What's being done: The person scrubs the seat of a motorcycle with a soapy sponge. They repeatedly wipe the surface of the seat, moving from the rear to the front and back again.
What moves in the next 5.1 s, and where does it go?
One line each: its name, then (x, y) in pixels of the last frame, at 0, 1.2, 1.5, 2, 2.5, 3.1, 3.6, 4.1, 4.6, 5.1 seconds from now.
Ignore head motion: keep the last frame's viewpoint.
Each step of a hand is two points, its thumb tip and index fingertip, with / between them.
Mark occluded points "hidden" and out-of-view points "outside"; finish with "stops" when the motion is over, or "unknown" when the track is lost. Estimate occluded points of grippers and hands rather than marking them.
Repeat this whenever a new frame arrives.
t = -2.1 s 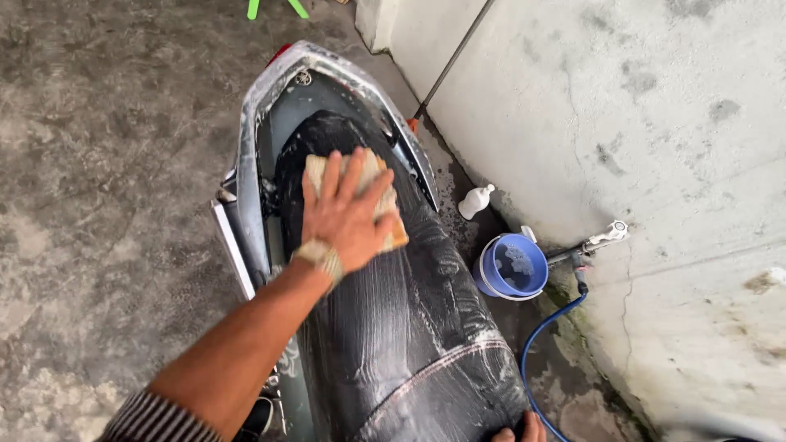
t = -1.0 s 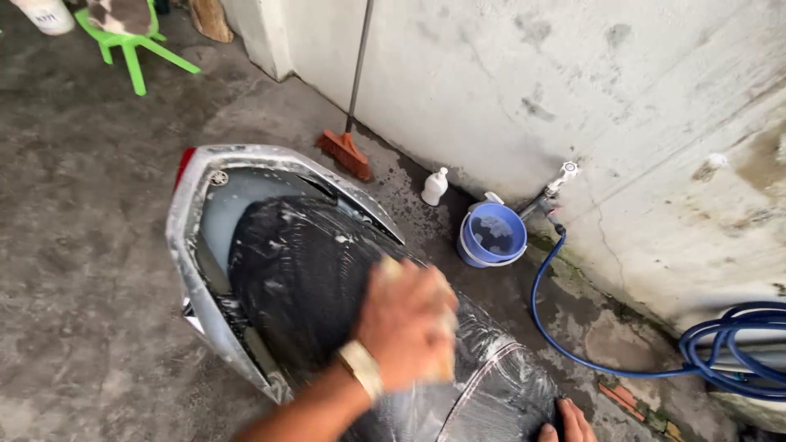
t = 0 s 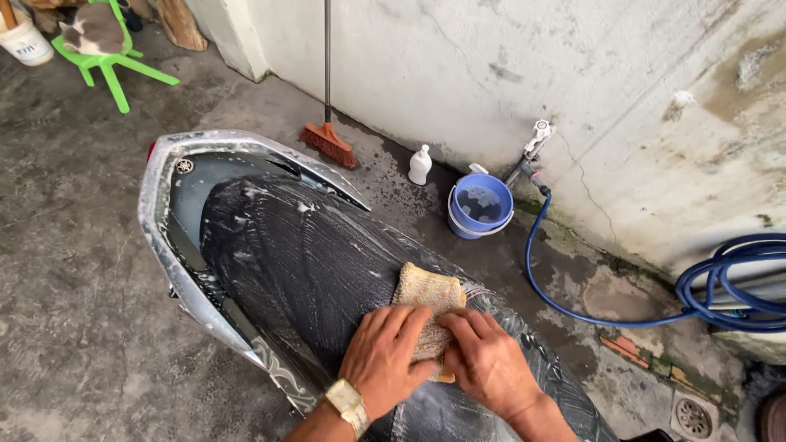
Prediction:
beige soapy sponge: (427, 314) (388, 263) (345, 227) (556, 412) outside outside outside outside (598, 406) (559, 366)
left hand: (435, 367)/(431, 311) (324, 275)/(301, 240) (316, 276)/(293, 239) (318, 272)/(305, 240) (432, 394)/(443, 342) outside/(520, 367) (523, 430)/(527, 358) (532, 417)/(534, 362) (526, 399)/(512, 379) (521, 399)/(507, 405)
right hand: (451, 343)/(443, 321) (358, 267)/(373, 226) (328, 232)/(330, 197) (519, 425)/(534, 392) outside outside outside outside/(614, 422) (605, 380)/(577, 384) (542, 357)/(550, 331)

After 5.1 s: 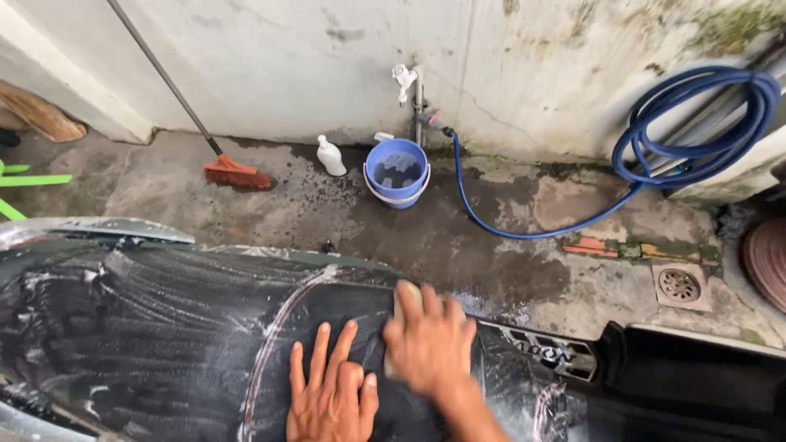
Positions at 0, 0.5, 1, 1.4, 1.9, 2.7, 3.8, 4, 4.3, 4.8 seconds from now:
beige soapy sponge: (414, 322) (508, 386) outside outside outside outside outside outside (293, 431) (286, 387)
left hand: (370, 377)/(358, 389) (373, 384)/(357, 396) (311, 431)/(296, 425) (297, 426)/(280, 428) (296, 415)/(281, 430) (295, 428)/(287, 414) (162, 406)/(172, 341) (168, 402)/(174, 341) (162, 390)/(166, 337) (143, 377)/(138, 371)
right hand: (389, 322)/(400, 289) (491, 384)/(509, 352) outside outside outside outside outside outside (274, 411)/(325, 397) (254, 376)/(294, 347)

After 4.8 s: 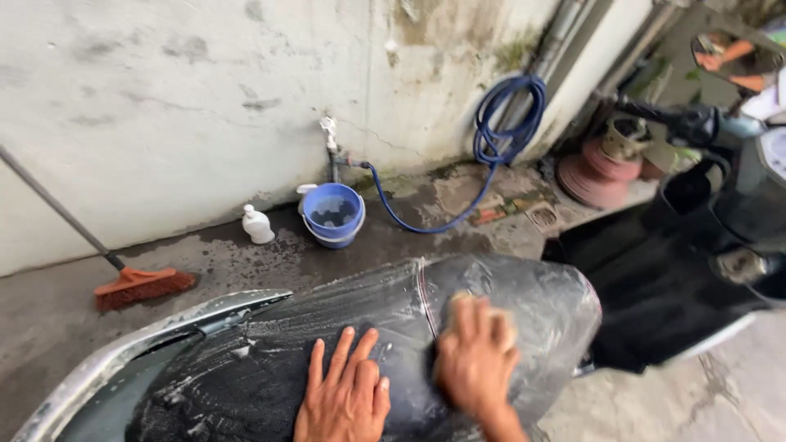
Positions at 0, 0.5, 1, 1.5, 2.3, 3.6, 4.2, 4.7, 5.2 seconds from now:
beige soapy sponge: (476, 327) (424, 295) (327, 304) (325, 322) (208, 404) (158, 334) (230, 354) (204, 415) (203, 408)
left hand: (384, 380)/(373, 381) (260, 371)/(253, 408) (245, 373)/(247, 389) (241, 383)/(241, 412) outside outside outside outside (275, 388)/(231, 338)
right hand: (444, 340)/(459, 302) (407, 295)/(399, 266) (303, 297)/(306, 290) (313, 344)/(288, 314) outside/(178, 394) (127, 378)/(144, 313) (191, 365)/(216, 321) outside/(168, 398) (321, 349)/(343, 311)

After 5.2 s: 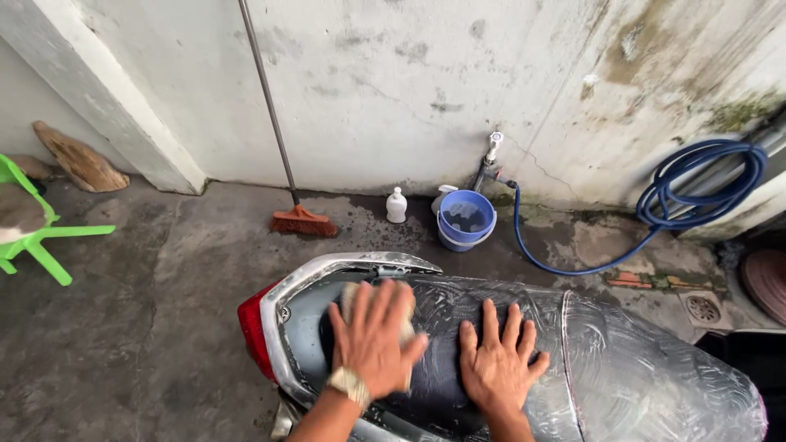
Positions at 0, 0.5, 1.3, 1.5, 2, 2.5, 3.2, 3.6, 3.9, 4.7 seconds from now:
beige soapy sponge: (375, 324) (369, 319) (391, 346) (361, 307) (418, 340) (433, 289) (507, 291) (513, 292) (514, 297) (542, 308)
left hand: (426, 336)/(406, 284) (426, 333)/(403, 291) (445, 371)/(428, 322) (411, 298)/(378, 264) (453, 378)/(443, 316) (469, 308)/(453, 268) (539, 293)/(515, 280) (545, 300)/(526, 273) (548, 299)/(532, 268) (591, 338)/(582, 297)
right hand: (466, 324)/(488, 303) (467, 324)/(489, 302) (466, 324)/(489, 301) (466, 324)/(488, 301) (467, 324)/(490, 300) (476, 331)/(506, 307) (561, 347)/(612, 354) (561, 346)/(612, 354) (565, 346)/(614, 354) (592, 365)/(622, 364)

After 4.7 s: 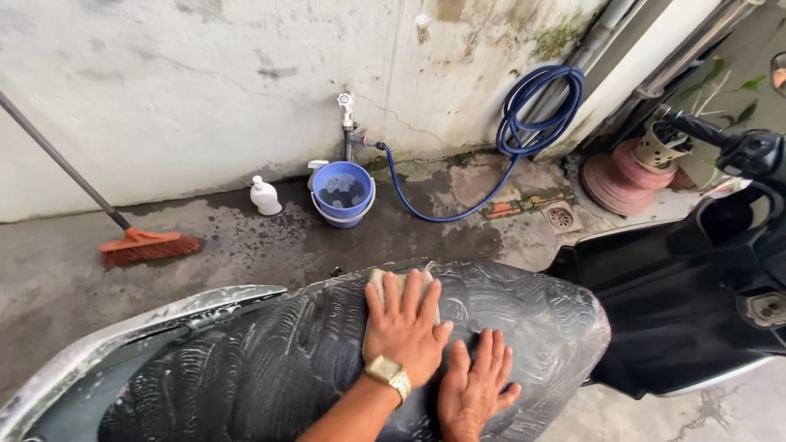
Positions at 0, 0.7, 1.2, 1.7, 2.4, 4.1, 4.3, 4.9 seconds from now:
beige soapy sponge: (399, 307) (482, 296) (460, 277) (531, 275) (581, 301) (624, 321) (590, 355) (572, 380)
left hand: (450, 324)/(435, 282) (440, 344)/(404, 310) (449, 336)/(417, 300) (448, 331)/(418, 299) (451, 339)/(417, 304) unknown
right hand: (459, 346)/(487, 331) (454, 308)/(461, 278) (449, 274)/(441, 258) (529, 271)/(509, 255) (580, 297)/(576, 282) (631, 311)/(614, 328) (594, 344)/(605, 343) (582, 372)/(594, 371)

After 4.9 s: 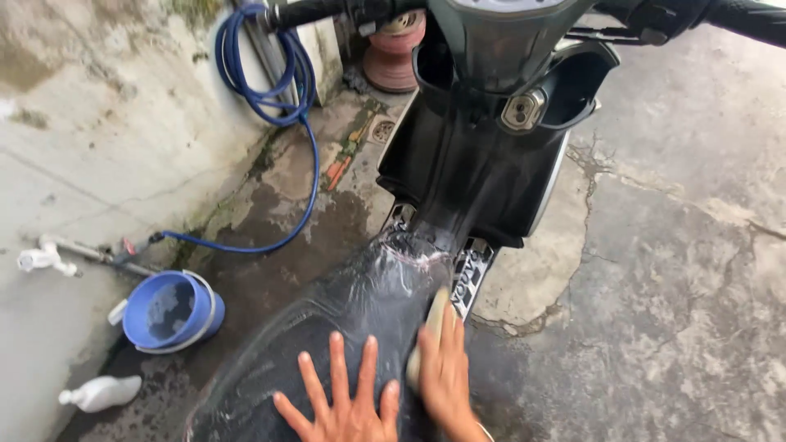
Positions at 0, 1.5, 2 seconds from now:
beige soapy sponge: (432, 334) (441, 321) (430, 356)

